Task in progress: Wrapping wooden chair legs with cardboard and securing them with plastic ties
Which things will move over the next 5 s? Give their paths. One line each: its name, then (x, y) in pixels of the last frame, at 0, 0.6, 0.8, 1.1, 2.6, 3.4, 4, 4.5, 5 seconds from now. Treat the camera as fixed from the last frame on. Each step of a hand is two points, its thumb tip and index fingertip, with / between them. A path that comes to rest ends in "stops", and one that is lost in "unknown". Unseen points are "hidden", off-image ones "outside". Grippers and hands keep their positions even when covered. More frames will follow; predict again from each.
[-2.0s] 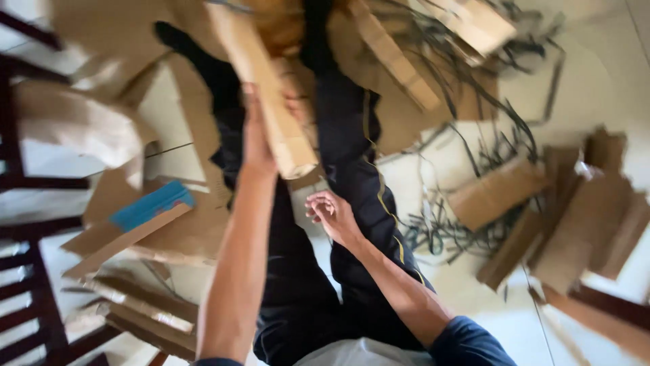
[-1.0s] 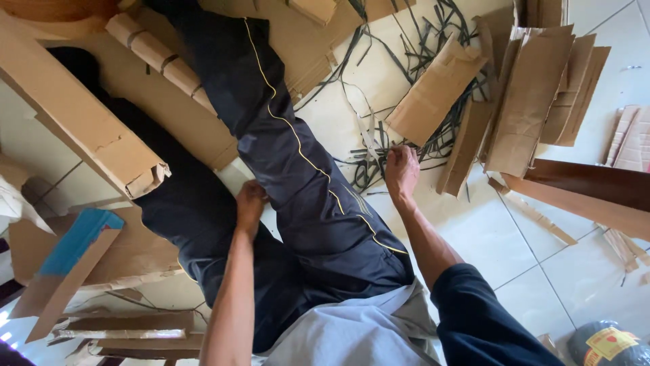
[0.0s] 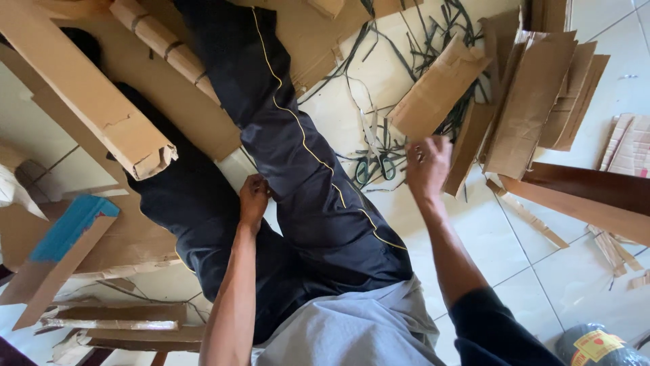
long folded cardboard sleeve: (86, 91) (86, 91) (86, 91) (86, 91) (81, 48) (72, 51) (42, 51) stops
gray plastic tie: (416, 155) (264, 186) (240, 203) (184, 212) hidden hidden (55, 25) (2, 32) outside
left hand: (264, 181)/(268, 177) (262, 190)/(266, 179) (229, 200)/(237, 199) (175, 212)/(186, 208) (79, 30)/(98, 31) (54, 39)/outside (47, 20)/(76, 30) outside outside
right hand: (411, 147)/(412, 149) (269, 183)/(266, 182) (261, 204)/(266, 205) (307, 132)/(300, 140) (58, 13)/outside (42, 6)/outside outside outside outside

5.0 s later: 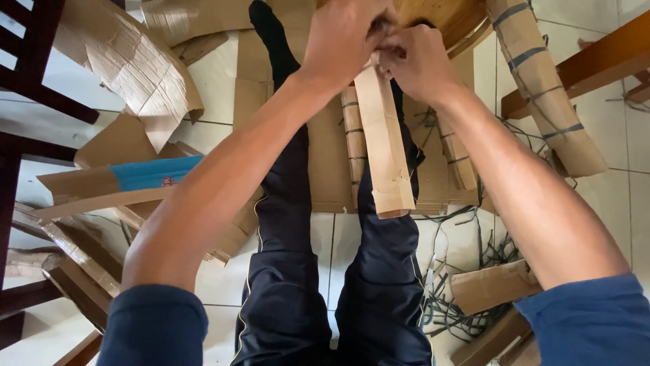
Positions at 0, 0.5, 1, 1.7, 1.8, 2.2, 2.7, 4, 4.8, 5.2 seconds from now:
long folded cardboard sleeve: (379, 117) (379, 117) (379, 117) (379, 117) (379, 117) (379, 117) (380, 123) (376, 129) stops
gray plastic tie: (378, 53) (372, 58) (365, 58) (373, 59) (370, 59) (369, 65) (376, 66) (377, 62) stops
left hand: (388, 28)/(391, 21) (363, 12)/(380, 46) (366, 45)/(361, 54) (335, 53)/(344, 62) (330, 54)/(342, 61) (333, 38)/(342, 53) (341, 44)/(346, 58) (371, 40)/(377, 35) (362, 53)/(373, 50) (363, 55)/(367, 51)
right hand: (379, 58)/(373, 62) (384, 39)/(373, 55) (385, 46)/(379, 42) (402, 59)/(404, 64) (407, 65)/(409, 71) (413, 58)/(401, 62) (392, 84)/(383, 77) (382, 48)/(376, 58) (374, 58)/(379, 46) (377, 53)/(383, 49)

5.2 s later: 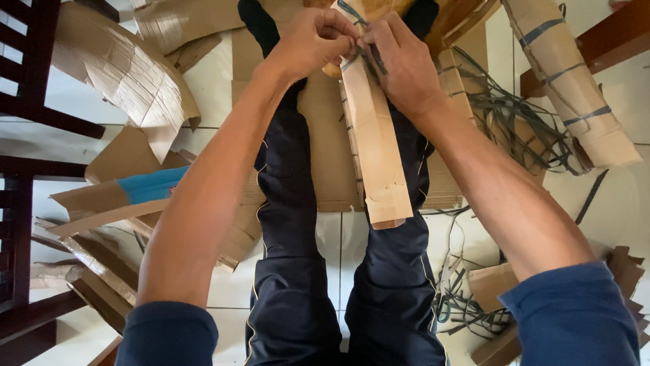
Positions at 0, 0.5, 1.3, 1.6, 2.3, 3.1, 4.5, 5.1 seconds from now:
gray plastic tie: (361, 51) (359, 50) (358, 69) stops
gray plastic tie: hidden hidden hidden hidden (473, 316) (428, 269) (321, 183) (355, 193)
left hand: (350, 45)/(355, 40) (341, 47)/(339, 45) (334, 226)/(341, 221) (335, 267)/(333, 261) (338, 273)/(338, 267) (363, 273)/(371, 266) (306, 183)/(310, 162) (304, 175)/(311, 159)
right hand: (363, 43)/(369, 39) (381, 64)/(382, 64) (374, 249)/(378, 240) (406, 254)/(409, 244) (463, 314)/(465, 317) (437, 280)/(436, 280) (463, 189)/(478, 154) (419, 202)/(415, 222)

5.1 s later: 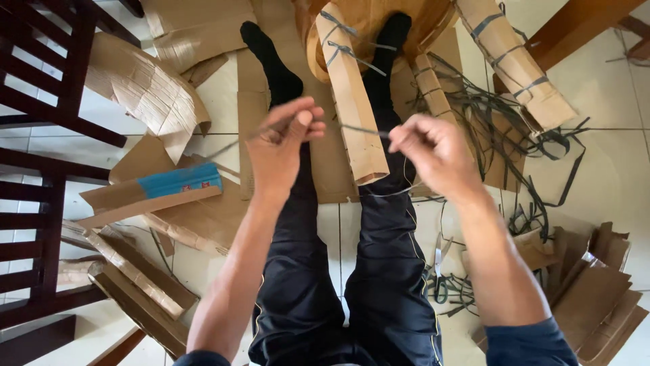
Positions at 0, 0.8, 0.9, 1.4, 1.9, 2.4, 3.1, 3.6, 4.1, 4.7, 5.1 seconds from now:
gray plastic tie: (345, 126) (353, 96) (351, 94) (352, 92) (339, 82) (323, 93) (347, 72) (341, 73) (348, 70) (341, 77) (340, 79)
left hand: (305, 112)/(309, 101) (342, 119)/(355, 121) (354, 124)/(362, 129) (335, 101)/(341, 118) (303, 87)/(313, 102) (311, 92)/(309, 111) (356, 30)/(348, 40) (338, 45)/(347, 65) (349, 64)/(345, 58) (340, 54)/(343, 84) (314, 75)/(323, 89)
right hand: (394, 128)/(393, 149) (364, 116)/(360, 122) (364, 114)/(361, 122) (415, 131)/(413, 152) (473, 251)/(491, 246) (341, 92)/(332, 79) (352, 75)/(352, 77) (354, 66)/(348, 71) (359, 50)/(355, 60) (351, 60)/(349, 59) (364, 66)/(374, 74)

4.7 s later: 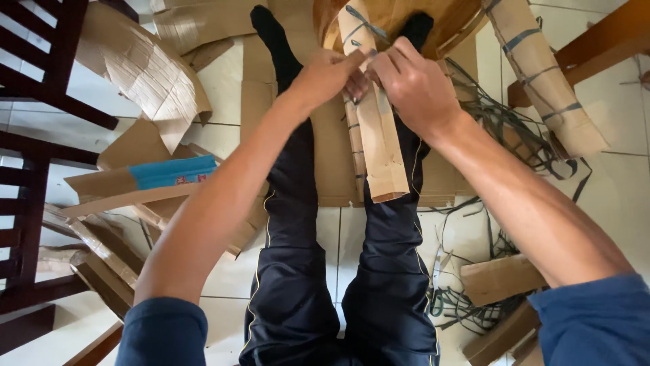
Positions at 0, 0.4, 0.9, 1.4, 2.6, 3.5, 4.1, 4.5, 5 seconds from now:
gray plastic tie: (366, 79) (365, 81) (372, 88) (381, 89) (368, 89) (371, 84) (382, 83) (369, 86) (374, 92)
left hand: (368, 53)/(367, 87) (335, 72)/(343, 89) (335, 43)/(333, 66) (349, 59)/(356, 98) (329, 76)/(349, 95) (361, 88)/(368, 65) (369, 74)/(371, 70) (349, 75)/(349, 69) (323, 227)/(322, 229)
right hand: (380, 62)/(378, 61) (396, 72)/(403, 79) (407, 53)/(419, 92) (403, 117)/(390, 118) (377, 73)/(375, 75) (374, 82)/(373, 79) (375, 71)/(385, 69) (396, 95)/(396, 96) (311, 254)/(312, 248)

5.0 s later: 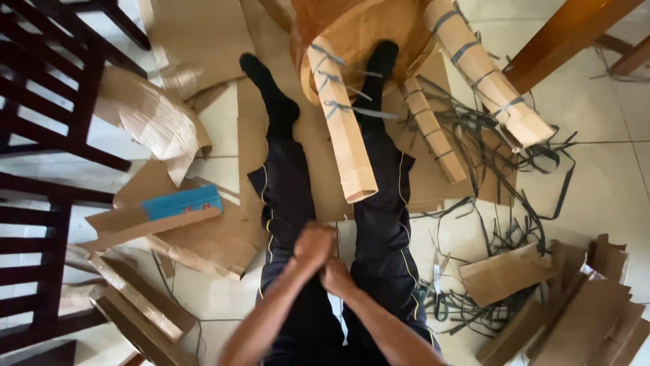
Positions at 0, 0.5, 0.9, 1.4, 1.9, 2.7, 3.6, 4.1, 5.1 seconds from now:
gray plastic tie: hidden hidden hidden (482, 308) (467, 301) (301, 263) (316, 252) (316, 252) (315, 246)
left hand: (325, 238)/(324, 241) (335, 243)/(342, 240) (348, 264)/(355, 261) (358, 269)/(363, 266) (353, 262)/(357, 258) (274, 228)/(280, 229) (280, 240)/(275, 230) stops
right hand: (318, 268)/(319, 263) (329, 278)/(329, 276) (418, 271)/(415, 263) (471, 306)/(479, 303) (451, 282)/(454, 285) (327, 277)/(332, 283) (369, 220)/(368, 228) (346, 215)/(396, 175) (343, 190)/(365, 164)

